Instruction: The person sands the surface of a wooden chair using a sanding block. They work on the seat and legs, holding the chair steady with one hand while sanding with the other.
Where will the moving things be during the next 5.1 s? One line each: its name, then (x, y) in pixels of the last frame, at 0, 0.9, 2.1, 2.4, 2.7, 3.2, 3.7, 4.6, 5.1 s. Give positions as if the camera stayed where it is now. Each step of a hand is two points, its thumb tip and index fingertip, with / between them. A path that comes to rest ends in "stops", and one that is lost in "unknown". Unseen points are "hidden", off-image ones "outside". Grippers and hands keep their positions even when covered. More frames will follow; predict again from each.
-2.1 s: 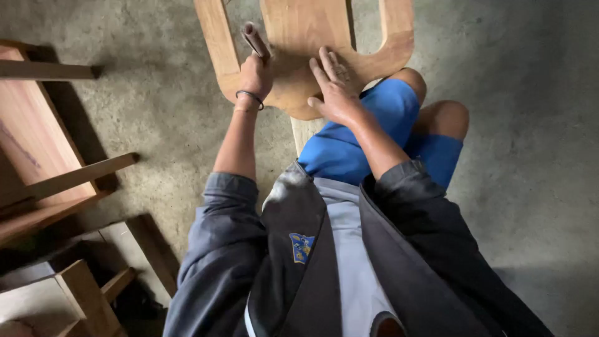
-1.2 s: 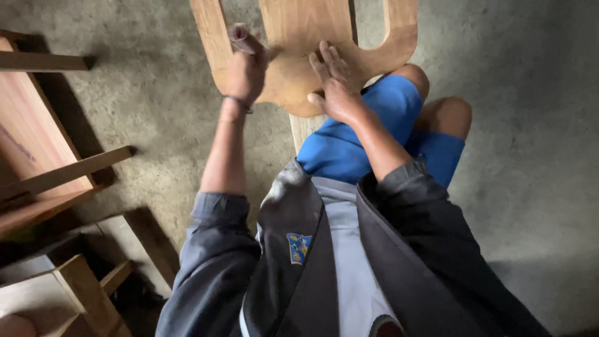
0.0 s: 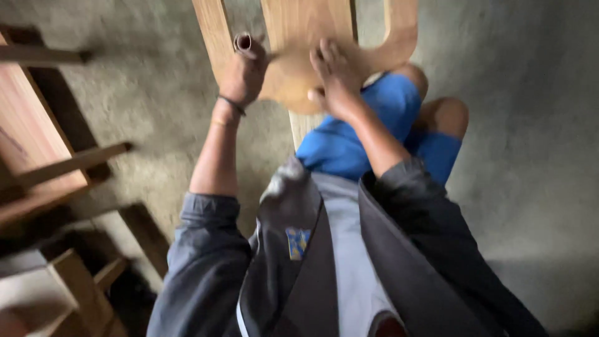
rolled sandpaper tube: (247, 49) (258, 44) (257, 39) (255, 30) (253, 27) (193, 30) (186, 41) (201, 40) (253, 34)
left hand: (258, 42)/(260, 54) (274, 51)/(266, 62) (259, 58)/(257, 30) (269, 39)/(260, 36) (267, 44)/(261, 52) (224, 31)/(244, 44) (215, 42)/(219, 28) (225, 41)/(221, 19) (264, 45)/(261, 29)
right hand: (312, 93)/(313, 51) (311, 94)/(313, 52) (312, 94)/(314, 51) (314, 91)/(316, 49) (313, 93)/(315, 51) (287, 66)/(263, 49) (294, 74)/(266, 71) (287, 93)/(261, 70) (298, 65)/(302, 31)

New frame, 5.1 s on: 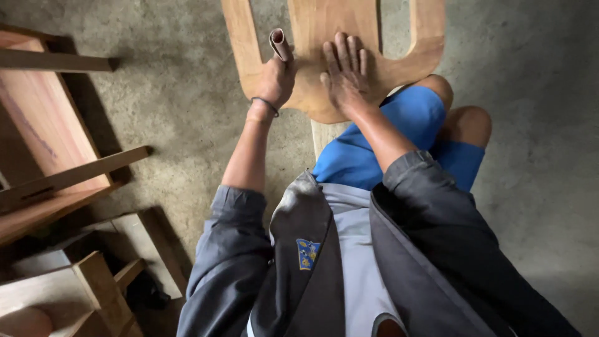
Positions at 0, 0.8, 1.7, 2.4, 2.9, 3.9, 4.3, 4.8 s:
rolled sandpaper tube: (281, 47) (289, 50) (292, 46) (305, 52) (299, 67) (278, 61) (290, 61) (276, 46)
left hand: (291, 58)/(288, 42) (300, 60)/(292, 33) (302, 48)/(304, 48) (307, 68)/(294, 75) (292, 75)/(296, 72) (293, 70)/(296, 62) (292, 64)/(274, 77) (275, 57)/(276, 34)

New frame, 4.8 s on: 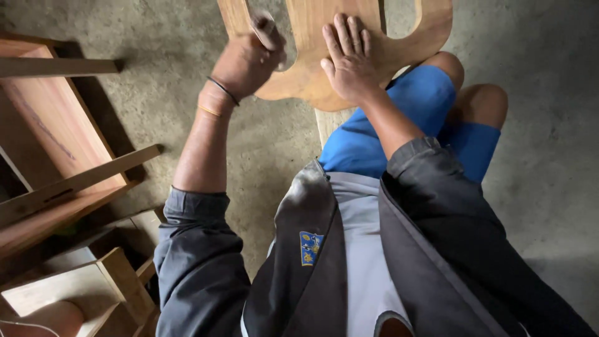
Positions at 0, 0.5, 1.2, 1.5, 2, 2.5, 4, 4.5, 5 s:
rolled sandpaper tube: (267, 36) (282, 55) (278, 71) (270, 73) (235, 64) (240, 59) (252, 53) (240, 52) (249, 54)
wooden chair backrest with two slots: (338, 33) (337, 32) (325, 32) (325, 27) (313, 33) (310, 29) (308, 31) (312, 32) (314, 36)
left hand: (267, 47)/(266, 22) (284, 63)/(274, 69) (272, 78)/(279, 68) (241, 57)/(250, 66) (232, 59)/(247, 68) (232, 58)/(245, 67) (230, 57)/(238, 63) stops
right hand: (323, 62)/(326, 26) (324, 60)/(327, 27) (277, 77)/(280, 67) (249, 79)/(254, 81) (219, 67)/(232, 75) (229, 61)/(243, 68) (237, 58)/(246, 66) (225, 60)/(245, 68) (234, 62)/(244, 70)

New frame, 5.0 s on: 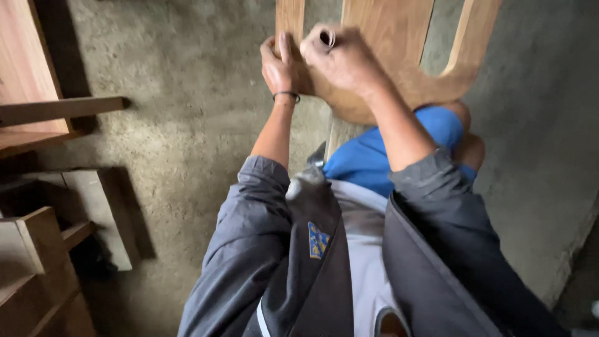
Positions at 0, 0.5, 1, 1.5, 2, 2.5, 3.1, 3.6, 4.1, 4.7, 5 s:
rolled sandpaper tube: (325, 41) (329, 55) (333, 56) (331, 62) (336, 51) (338, 55) (347, 48) (348, 56) (357, 49) (344, 46) (336, 55)
right hand: (306, 45)/(312, 55) (313, 59)/(321, 68) (320, 64)/(325, 71) (327, 71)/(322, 75) (332, 62)/(321, 69) (337, 65)/(330, 71) (340, 57)/(327, 63) (349, 64)/(351, 73) (352, 61)/(346, 69) (333, 56)/(325, 62) (325, 61)/(318, 66)

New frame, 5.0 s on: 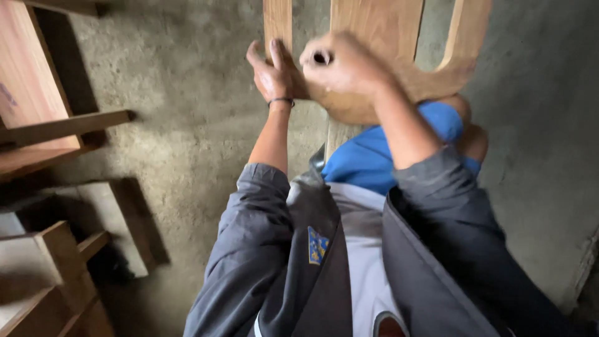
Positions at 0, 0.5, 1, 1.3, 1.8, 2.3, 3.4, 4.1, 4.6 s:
rolled sandpaper tube: (320, 59) (313, 55) (298, 44) (300, 46) (295, 43) (302, 61) (316, 63) (326, 61) (332, 45)
left hand: (274, 43)/(257, 44) (273, 42)/(257, 44) (273, 43)/(259, 45) (274, 42)/(265, 46) (276, 43)/(267, 46) stops
right hand: (310, 66)/(303, 71) (306, 62)/(320, 63) (279, 47)/(300, 64) (285, 51)/(303, 62) (276, 44)/(295, 62) (283, 63)/(299, 72) (291, 67)/(302, 76) (324, 68)/(333, 71) (326, 52)/(332, 58)

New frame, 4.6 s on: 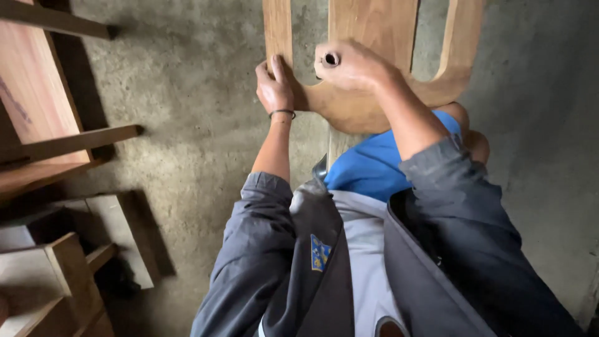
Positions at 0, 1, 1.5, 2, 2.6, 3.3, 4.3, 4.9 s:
rolled sandpaper tube: (329, 61) (316, 52) (417, 49) (332, 36) (315, 46) (317, 42) (327, 65) (337, 78)
left hand: (274, 59)/(272, 64) (276, 60)/(269, 63) (346, 76)/(332, 46) (348, 61)/(337, 59) (337, 66)/(329, 55) (337, 64)/(332, 63) (332, 77)/(327, 79) (285, 69)/(268, 70)
right hand: (324, 68)/(329, 73) (325, 68)/(334, 73) (402, 39)/(402, 59) unknown

